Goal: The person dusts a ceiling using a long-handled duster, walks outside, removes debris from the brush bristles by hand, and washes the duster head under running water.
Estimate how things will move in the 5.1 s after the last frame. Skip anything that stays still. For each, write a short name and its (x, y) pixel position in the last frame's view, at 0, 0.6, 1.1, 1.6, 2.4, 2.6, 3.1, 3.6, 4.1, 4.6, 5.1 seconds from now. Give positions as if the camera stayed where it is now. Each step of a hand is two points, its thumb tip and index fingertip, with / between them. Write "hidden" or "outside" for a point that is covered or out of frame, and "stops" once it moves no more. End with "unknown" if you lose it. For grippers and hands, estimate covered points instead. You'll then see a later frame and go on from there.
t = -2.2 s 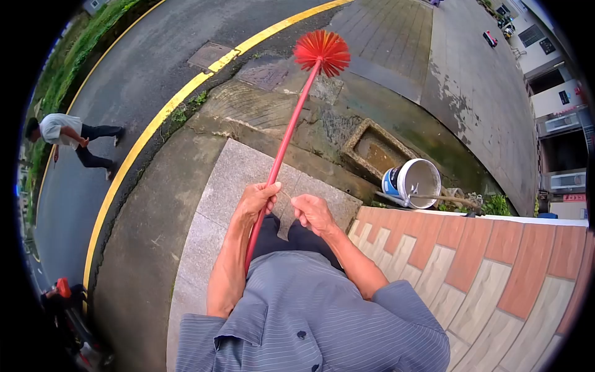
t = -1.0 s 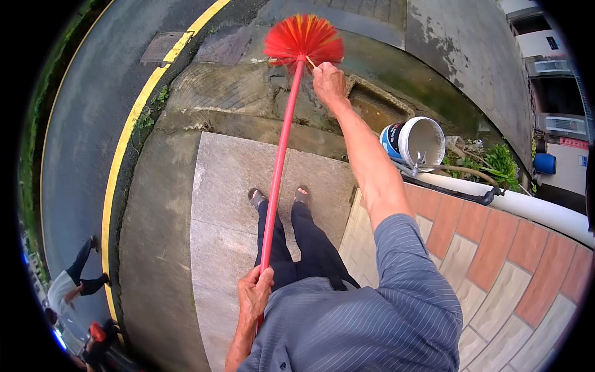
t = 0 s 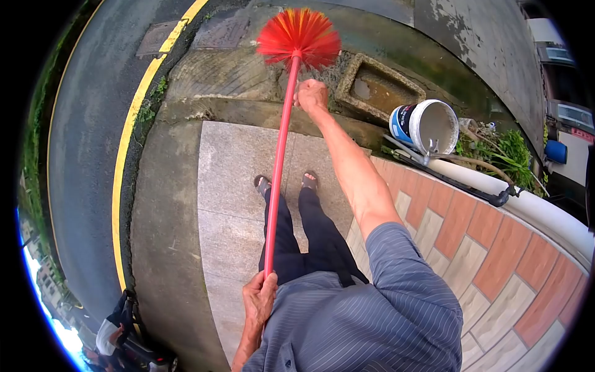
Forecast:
red long-handled duster: (281, 153) (285, 143) (278, 141) (261, 137) (271, 156) (271, 157) (265, 158) (260, 157) (260, 148) (264, 159) (266, 164)
small thin twig: (298, 86) (287, 81) (333, 72) (377, 68) (350, 47) (331, 63) (317, 72) (292, 77) (324, 48) (352, 36) (309, 62)
left hand: (273, 275)/(276, 275) (271, 271)/(277, 272) (268, 271)/(275, 272) (257, 268)/(265, 268) (262, 280)/(267, 281) (261, 279)/(265, 280) (260, 277)/(265, 278) (261, 276)/(267, 278) (262, 287)/(269, 294) (263, 297)/(268, 301) (266, 291)/(270, 291)
right hand: (301, 85)/(298, 90) (296, 91)/(292, 94) (289, 74)/(286, 75) (369, 71)/(365, 72) (344, 56)/(339, 60) (333, 74)/(329, 78) (320, 76)/(318, 80) (298, 83)/(295, 87) (325, 60)/(325, 59) (345, 42)/(341, 48) (315, 73)/(311, 77)

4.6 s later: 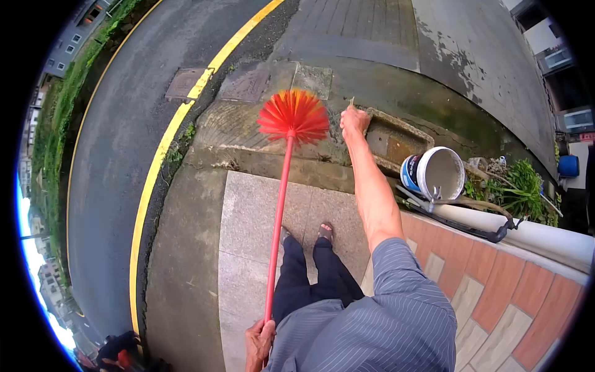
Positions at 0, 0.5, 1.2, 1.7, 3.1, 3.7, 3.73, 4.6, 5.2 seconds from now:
red long-handled duster: (280, 212) (281, 216) (289, 217) (292, 218) (278, 226) (282, 217) (283, 217) (274, 213) (275, 213)
small thin twig: (352, 102) (316, 131) (311, 121) (326, 133) (361, 127) (304, 148) (305, 146) (299, 151) (337, 162)
left hand: (272, 323)/(276, 328) (275, 319)/(279, 320) (280, 320)/(282, 322) (279, 318)/(281, 320) (272, 321)/(276, 323) (277, 314)/(281, 316) (278, 314)/(281, 317) (272, 309)/(278, 312) (271, 312)/(278, 315)
right hand: (348, 108)/(344, 114) (321, 140)/(318, 143) (312, 125)/(310, 129) (329, 141)/(326, 143) (358, 132)/(355, 134) (306, 153)/(303, 156) (306, 151)/(303, 154) (302, 157)/(299, 161) (333, 164)/(329, 166)

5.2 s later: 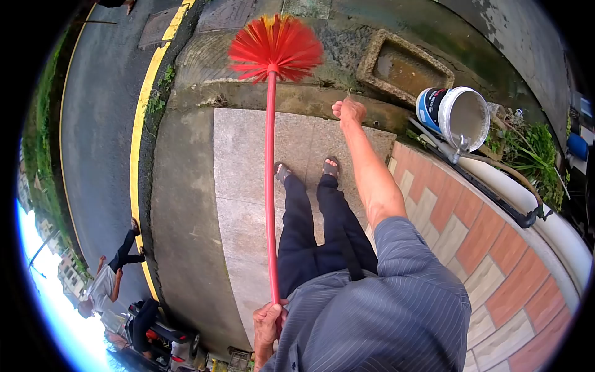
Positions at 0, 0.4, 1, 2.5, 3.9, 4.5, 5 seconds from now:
red long-handled duster: (270, 172) (265, 167) (274, 167) (285, 165) (292, 163) (312, 170) (304, 180)
small thin twig: (349, 95) (293, 75) (326, 69) (375, 72) (377, 67) (411, 24) (455, 47)
right hand: (343, 98)/(338, 100) (296, 88)/(293, 92) (333, 82)/(328, 87) (378, 91)/(371, 93) (387, 90)/(385, 83) (419, 40)/(411, 40) (456, 64)/(450, 63)

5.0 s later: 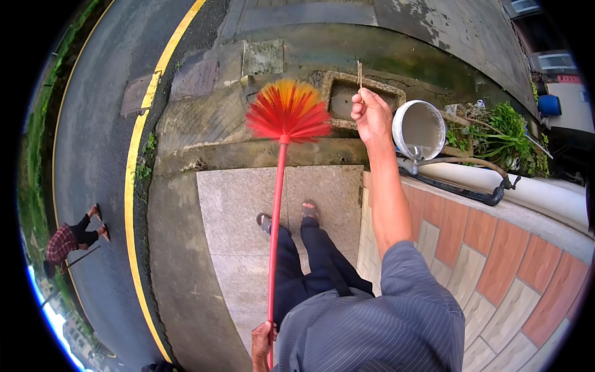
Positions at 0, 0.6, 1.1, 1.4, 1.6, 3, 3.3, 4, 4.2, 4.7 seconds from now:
red long-handled duster: (275, 221) (264, 227) (261, 222) (261, 220) (266, 227) (259, 236) (253, 239) (254, 239) (256, 238) (258, 231)
small thin twig: (360, 75) (321, 95) (275, 140) (277, 125) (293, 93) (297, 137) (277, 160) (274, 153) (287, 120) (332, 119)
left hand: (268, 323)/(275, 326) (265, 323)/(273, 326) (264, 321)/(273, 323) (265, 321)/(272, 324) (266, 323)/(272, 326) (261, 320)/(259, 323) (260, 322)/(260, 325) (264, 323)/(265, 326) stops
right hand: (363, 90)/(360, 91) (331, 114)/(329, 113) (286, 156)/(284, 160) (281, 134)/(277, 136) (296, 105)/(293, 107) (302, 147)/(301, 150) (290, 165)/(290, 168) (280, 159)/(279, 161) (289, 133)/(287, 135) (344, 132)/(341, 132)

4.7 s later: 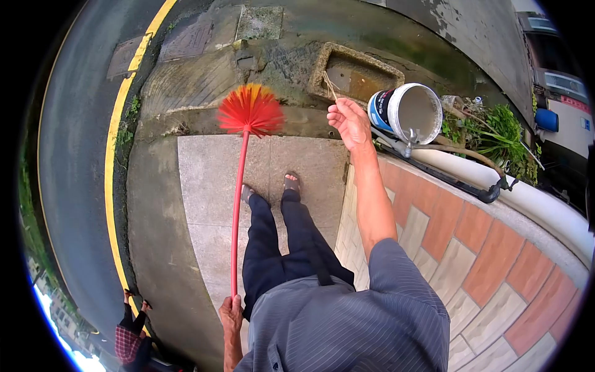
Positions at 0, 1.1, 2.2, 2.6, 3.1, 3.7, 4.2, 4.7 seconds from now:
red long-handled duster: (237, 203) (265, 181) (237, 195) (233, 195) (263, 193) (308, 207) (310, 203) (318, 202)
small thin twig: (330, 86) (467, 109) (370, 93) (311, 30) hidden hidden hidden hidden
left hand: (237, 296)/(240, 304) (244, 269)/(245, 279) (224, 276)/(227, 286) (225, 270)/(228, 280) (244, 252)/(242, 266) (278, 250)/(272, 263) (281, 243)/(273, 254) (291, 240)/(282, 251)
right hand: (342, 102)/(338, 101) (462, 129)/(459, 125) (383, 109)/(378, 109) (427, 94)/(430, 86) (521, 169)/(524, 175) (509, 157)/(518, 166) (513, 162)/(515, 166) (511, 170)/(510, 174)

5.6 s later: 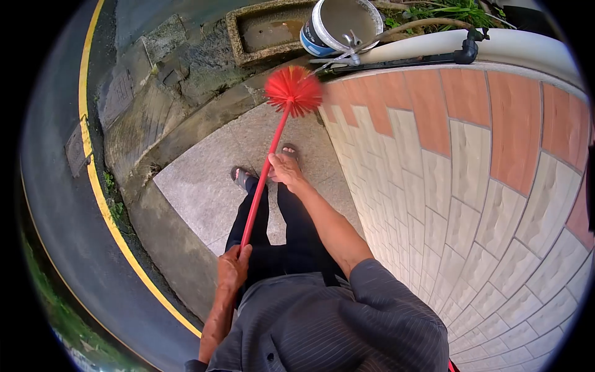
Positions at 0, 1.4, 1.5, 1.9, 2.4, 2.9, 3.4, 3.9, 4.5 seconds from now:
red long-handled duster: (263, 177) (278, 203) (280, 204) (266, 219) (226, 228) (188, 229) (179, 229) (173, 242) (171, 251)
left hand: (249, 246)/(246, 257) (282, 215)/(288, 221) (283, 219)/(290, 224) (272, 295)/(268, 292) (220, 257)/(210, 248) (201, 186)/(203, 186) (200, 179)/(203, 180) (190, 199)/(194, 195) (179, 212)/(189, 210)
right hand: (271, 153)/(271, 161) (272, 179)/(272, 188) (273, 180)/(272, 188) (259, 178)/(260, 185) (237, 165)/(237, 172) (325, 138)/(323, 140) (409, 134)/(409, 130) (405, 139)/(407, 143) (403, 142)/(406, 145)

